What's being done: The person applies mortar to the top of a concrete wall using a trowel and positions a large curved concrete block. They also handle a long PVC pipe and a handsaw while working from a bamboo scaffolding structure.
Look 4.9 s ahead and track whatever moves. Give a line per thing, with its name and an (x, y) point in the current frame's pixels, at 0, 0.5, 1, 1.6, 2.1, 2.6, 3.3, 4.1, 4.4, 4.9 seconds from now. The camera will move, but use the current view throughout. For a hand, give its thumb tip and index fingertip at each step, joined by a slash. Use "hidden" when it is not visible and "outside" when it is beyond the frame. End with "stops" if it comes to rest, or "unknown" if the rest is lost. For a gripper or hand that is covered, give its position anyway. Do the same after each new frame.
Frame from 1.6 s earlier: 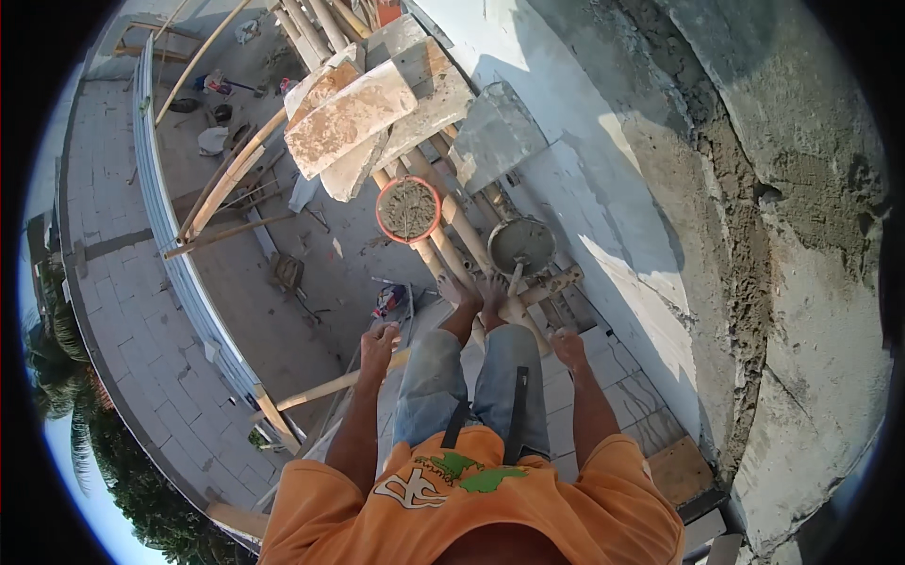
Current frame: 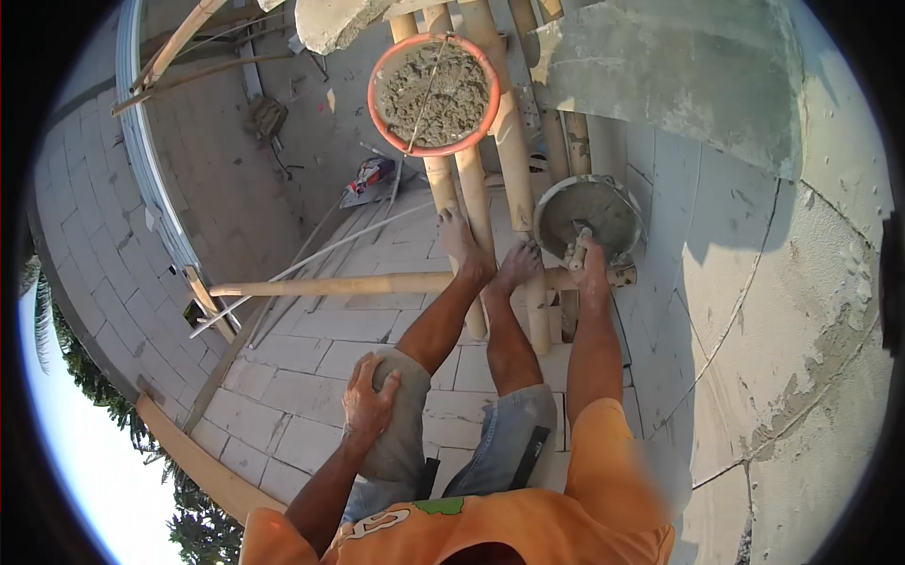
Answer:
mortar trowel with wooden handle: (581, 243) (588, 254) (595, 243) (464, 114) (454, 111) (465, 105) (476, 119) (466, 130) (626, 532) hidden
left hand: (396, 374)/(381, 357) (404, 380)/(384, 361) (420, 179)/(389, 166) (359, 133)/(348, 130) (414, 310)/(402, 289) (447, 348)/(436, 324) (445, 343)/(435, 319) (442, 328)/(431, 306) (415, 311)/(410, 292) (300, 268)/(287, 239)
right hand: (579, 235)/(575, 239) (574, 304)/(589, 291) (591, 291)/(599, 279) (454, 147)/(464, 144) (457, 140)/(462, 143) (493, 175)/(501, 132) (485, 178)/(508, 151) (487, 189)/(491, 164) outside/(647, 469) unknown

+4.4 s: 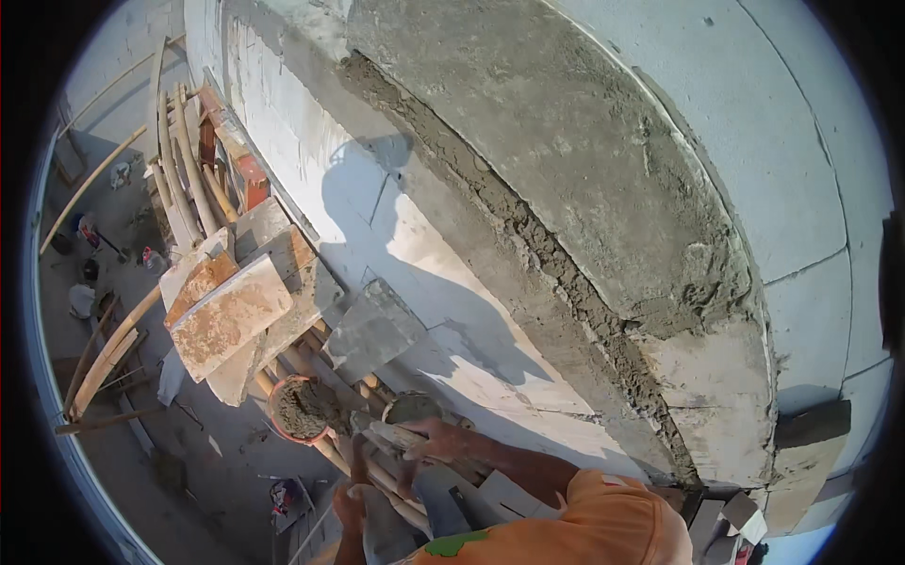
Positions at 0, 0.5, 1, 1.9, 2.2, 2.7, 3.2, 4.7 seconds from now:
mortar trowel with wooden handle: (371, 427) (709, 352) (766, 237) (793, 299) (788, 326) (794, 268) (781, 245) (711, 386)
left hand: (355, 489)/(347, 483) (301, 475)/(291, 468) (314, 462)/(306, 456) (322, 466)/(322, 456) (308, 448)/(303, 443) (315, 453)/(307, 447) (305, 461)/(300, 455) (323, 450)/(314, 439)
right hand: (408, 456)/(394, 430) (725, 453)/(708, 383) (757, 339)/(787, 275) (823, 344)/(789, 361) (812, 379)/(781, 387) (830, 335)/(791, 335) (817, 287)/(786, 302) (686, 478)/(716, 434)

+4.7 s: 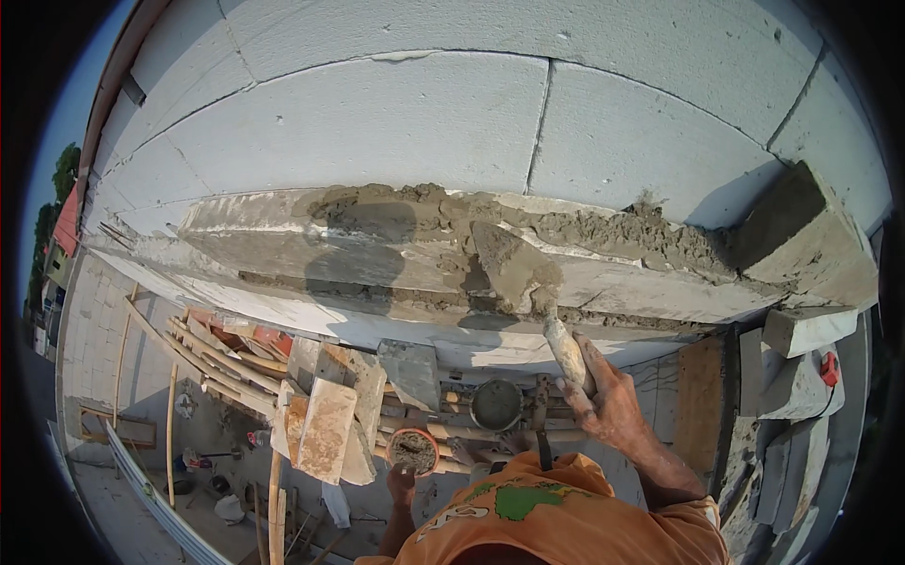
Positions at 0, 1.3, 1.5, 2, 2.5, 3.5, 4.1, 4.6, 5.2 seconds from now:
mortar trowel with wooden handle: (540, 299) (501, 291) (566, 324) (533, 375) (477, 396) (431, 439) (444, 425) (436, 442) (433, 444)
left hand: (414, 467)/(407, 463) (413, 451)/(408, 446) (419, 434)/(416, 432) (454, 551)/(447, 549) outside outside stops
right hand: (566, 386)/(583, 332) (526, 372)/(536, 325) (577, 398)/(568, 366) (563, 411)/(558, 405) (509, 398)/(508, 396) (459, 428)/(454, 424) (472, 416)/(468, 409) (464, 429)/(459, 423) (459, 431)/(452, 426)

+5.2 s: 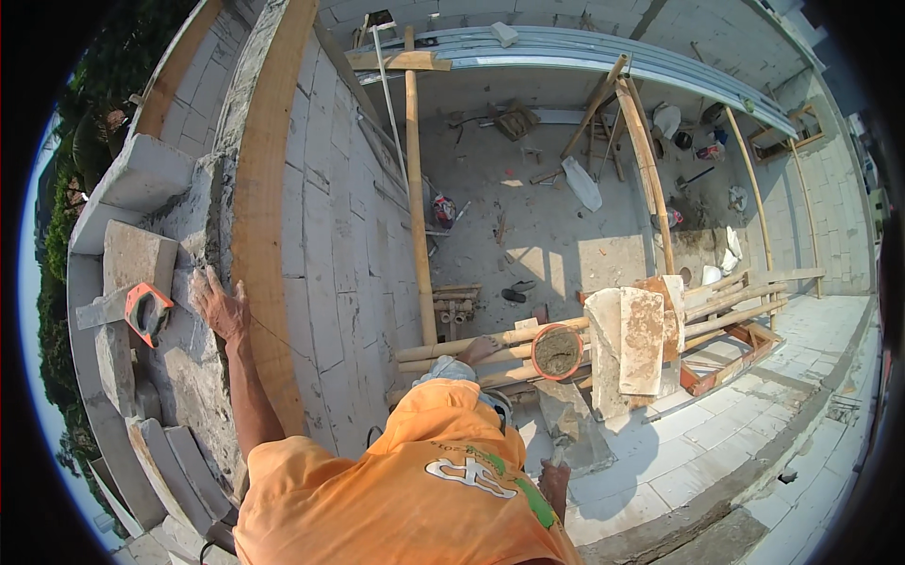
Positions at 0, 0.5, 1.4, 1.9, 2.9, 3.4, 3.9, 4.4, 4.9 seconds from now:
mortar trowel with wooden handle: (561, 438) (559, 436) (558, 427) (559, 419) (556, 407) (552, 389) (549, 433) stops
right hand: (542, 462)/(548, 463) (541, 462)/(547, 464) (538, 457)/(542, 460) (542, 449)/(547, 452) (544, 437)/(550, 433) (546, 422)/(550, 422) (533, 452)/(538, 456) (533, 447)/(535, 452) (529, 456)/(532, 459)

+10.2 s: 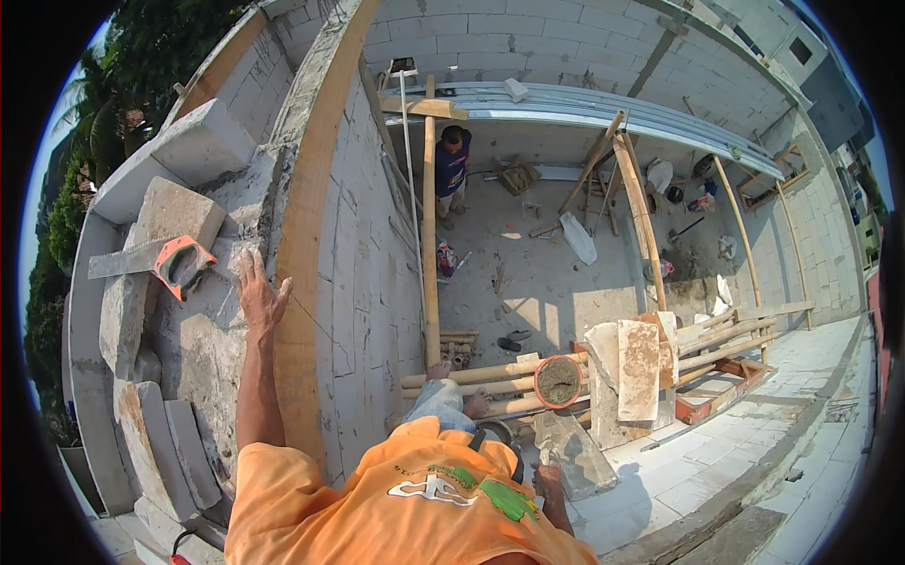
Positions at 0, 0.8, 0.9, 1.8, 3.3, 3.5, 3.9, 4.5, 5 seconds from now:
mortar trowel with wooden handle: (546, 444) (547, 441) (548, 437) (547, 434) (544, 428) (541, 427) (543, 422) stops
right hand: (532, 465)/(535, 470) (533, 461)/(535, 467) (536, 460)/(538, 466) (533, 454)/(536, 463) (530, 451)/(531, 456) (528, 451)/(530, 458) (529, 445)/(535, 451) (530, 442)/(535, 445) (534, 437)/(539, 440)

